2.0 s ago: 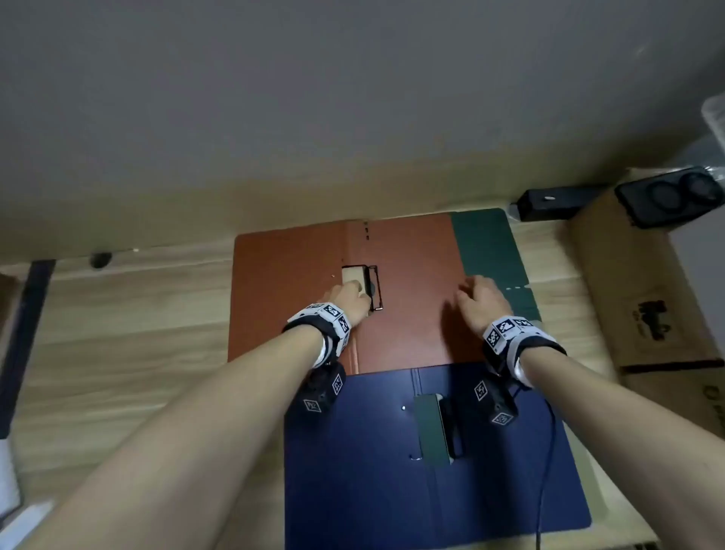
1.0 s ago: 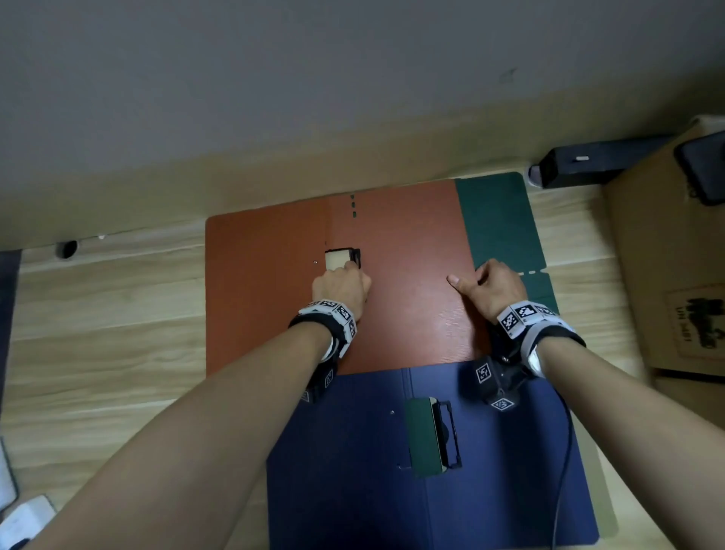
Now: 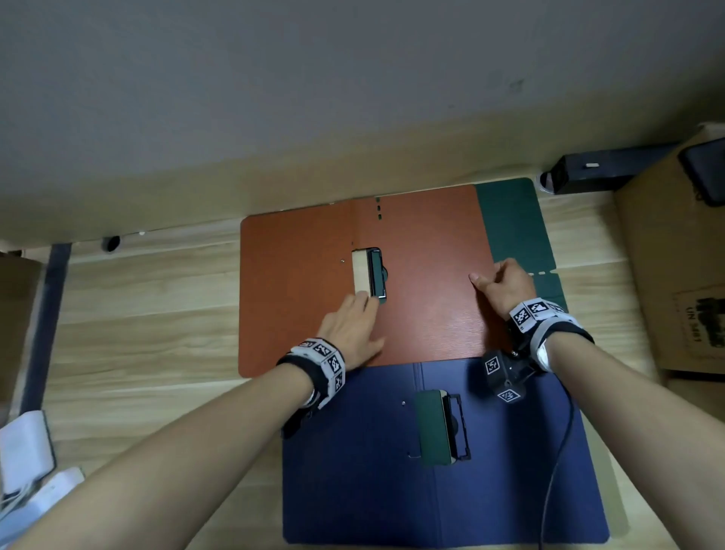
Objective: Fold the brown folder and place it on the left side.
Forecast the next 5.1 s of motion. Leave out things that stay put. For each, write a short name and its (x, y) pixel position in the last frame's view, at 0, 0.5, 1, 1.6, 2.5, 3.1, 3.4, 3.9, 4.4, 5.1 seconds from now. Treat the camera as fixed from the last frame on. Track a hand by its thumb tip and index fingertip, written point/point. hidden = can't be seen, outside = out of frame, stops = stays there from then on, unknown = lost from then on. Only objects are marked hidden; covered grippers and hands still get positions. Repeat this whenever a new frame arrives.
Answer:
brown clipboard folder: (369, 279) (368, 284) (359, 300) (222, 331) (83, 247) (252, 337) (316, 382) (331, 389) (321, 386) (331, 441)
left hand: (385, 335)/(373, 304) (380, 357)/(376, 322) (363, 389)/(360, 338) (194, 356)/(224, 341) outside (122, 368)/(120, 421) (155, 360)/(164, 383) (209, 387)/(192, 385) (202, 399)/(188, 390) (235, 397)/(232, 418)
right hand: (472, 273)/(494, 274) (466, 330)/(493, 296) (492, 342)/(491, 348) (434, 303)/(420, 336) (253, 219)/(282, 234) (292, 218)/(311, 226) (307, 275)/(320, 277) (306, 303)/(313, 293) (350, 329)/(341, 316) (354, 395)/(349, 376)

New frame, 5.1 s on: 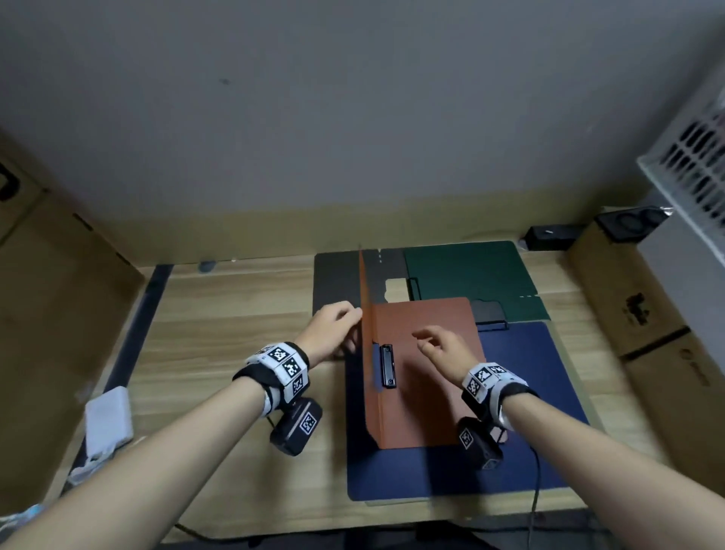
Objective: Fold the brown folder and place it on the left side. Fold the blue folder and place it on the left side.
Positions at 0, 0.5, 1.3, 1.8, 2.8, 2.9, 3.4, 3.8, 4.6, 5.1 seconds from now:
brown clipboard folder: (410, 363) (435, 363) (424, 368) (316, 360) (247, 368) (241, 367) stops
left hand: (361, 313)/(357, 328) (411, 344)/(418, 348) (374, 360)/(372, 357) (256, 347)/(260, 352) (210, 356)/(213, 346) (236, 352)/(241, 346) (375, 342)/(382, 339) (478, 377)/(467, 387) (498, 390)/(473, 390) (495, 389)/(470, 390)
right hand: (420, 341)/(412, 334) (469, 319)/(469, 313) (460, 345)/(463, 337) (348, 339)/(353, 333) (295, 342)/(308, 323) (320, 340)/(328, 323) (484, 352)/(483, 339) (515, 355)/(515, 342) (487, 331)/(490, 322) (488, 328)/(491, 323)

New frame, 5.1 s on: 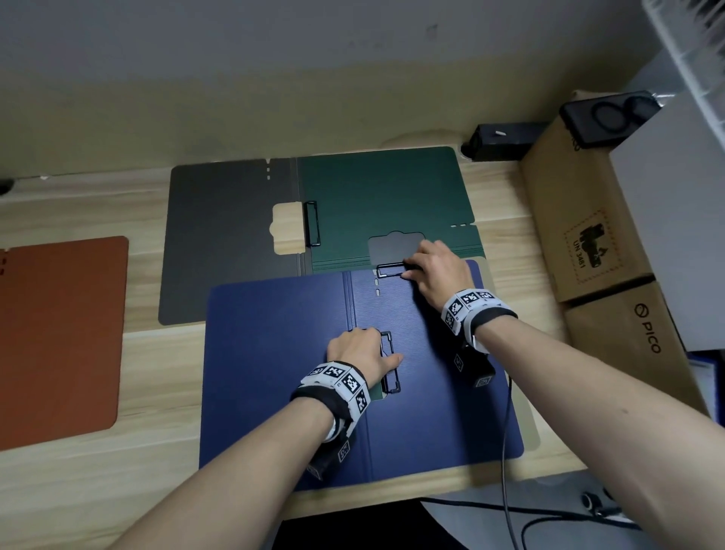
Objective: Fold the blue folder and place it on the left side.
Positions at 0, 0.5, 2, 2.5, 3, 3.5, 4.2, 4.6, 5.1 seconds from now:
blue clipboard folder: (360, 372) (360, 369) (372, 376) (375, 377) (377, 374) (379, 377) (374, 381) stops
left hand: (401, 352)/(372, 353) (403, 352)/(374, 353) (403, 358)/(380, 363) (386, 292)/(378, 298) (410, 266)/(403, 257) (408, 266)/(403, 260) (390, 265)/(386, 263) (392, 280)/(384, 270) (389, 268)/(395, 264)
right hand: (404, 272)/(410, 264) (458, 307)/(487, 297) (475, 302)/(498, 297) (471, 302)/(498, 298) (471, 302)/(496, 300) (487, 309)/(508, 309) (487, 320)/(495, 310) stops

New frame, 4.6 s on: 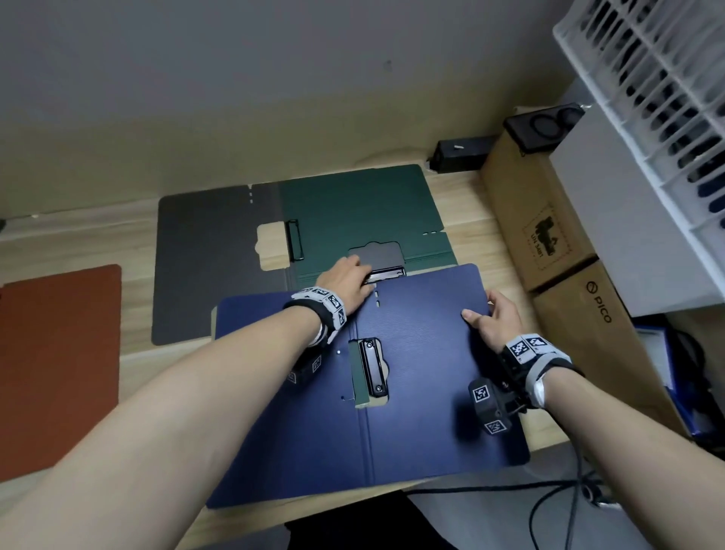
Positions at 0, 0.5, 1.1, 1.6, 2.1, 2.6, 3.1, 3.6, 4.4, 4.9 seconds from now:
blue clipboard folder: (362, 380) (361, 380) (354, 355) (291, 304) (289, 301) (212, 206) (148, 89) (261, 298) (255, 345) (245, 343)
left hand: (373, 283)/(365, 276) (369, 273)/(375, 269) (317, 270)/(323, 256) (306, 388)/(304, 332) (282, 373)/(300, 327) (148, 217)/(178, 206) outside outside/(8, 320) (130, 374)/(126, 375) (115, 329)/(109, 335)
right hand: (464, 314)/(469, 302) (463, 317)/(465, 303) (445, 275)/(447, 270) (393, 249)/(397, 248) (397, 297)/(406, 305) (396, 197)/(385, 207) (291, 80)/(296, 116) (242, 190)/(256, 190) (265, 305)/(258, 297) (265, 311)/(273, 299)

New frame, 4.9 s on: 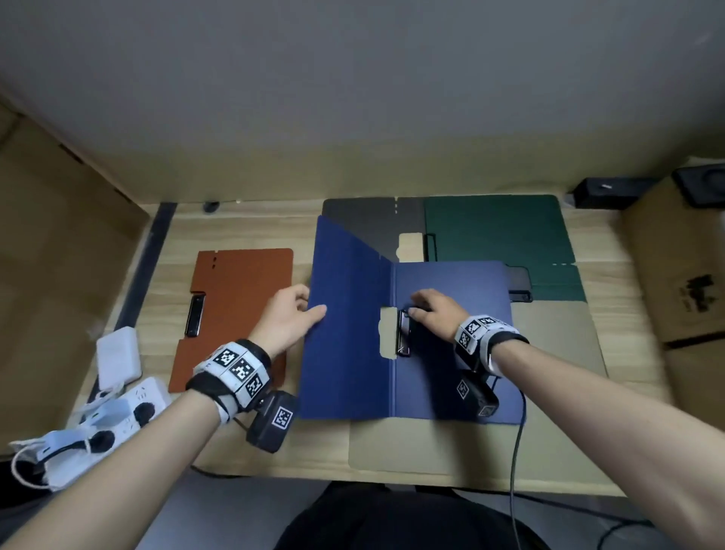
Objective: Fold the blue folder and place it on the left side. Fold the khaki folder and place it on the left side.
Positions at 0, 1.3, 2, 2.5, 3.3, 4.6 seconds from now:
blue clipboard folder: (399, 335) (452, 345) (288, 313) (242, 319) (241, 318) (234, 315)
left hand: (325, 306)/(321, 309) (401, 354)/(398, 358) (226, 317)/(230, 313) (174, 328)/(177, 320) (185, 327)/(182, 319) (412, 353)/(416, 351)
right hand: (410, 311)/(412, 302) (495, 325)/(500, 320) (324, 300)/(342, 305) (275, 303)/(289, 306) (273, 302)/(300, 291) (516, 320)/(525, 296)

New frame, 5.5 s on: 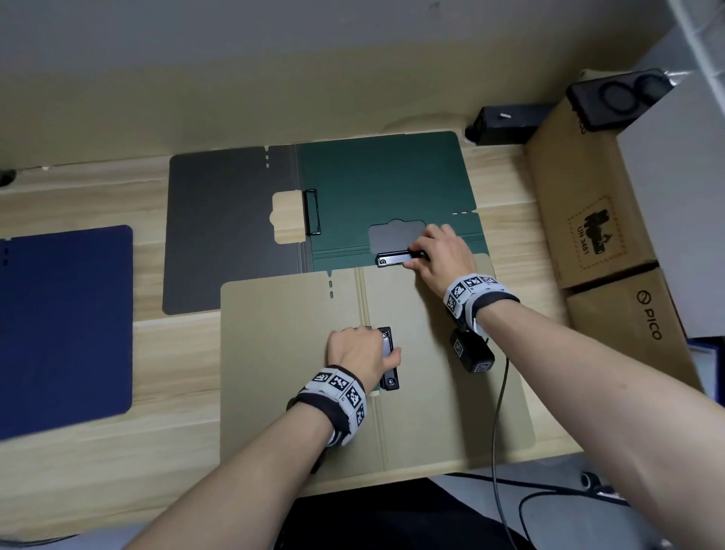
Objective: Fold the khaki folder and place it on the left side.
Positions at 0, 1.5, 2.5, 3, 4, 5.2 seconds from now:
khaki clipboard folder: (369, 369) (375, 376) (261, 299) (319, 299) (348, 297) (69, 325)
left hand: (397, 346)/(370, 354) (250, 362)/(212, 338) (125, 319)/(92, 312) (235, 238)/(212, 269) (295, 307)/(282, 304) outside
right hand: (405, 263)/(414, 253) (379, 309)/(397, 277) (316, 209)/(322, 199) (363, 194)/(372, 213) (383, 273)/(400, 245) (94, 311)/(123, 266)

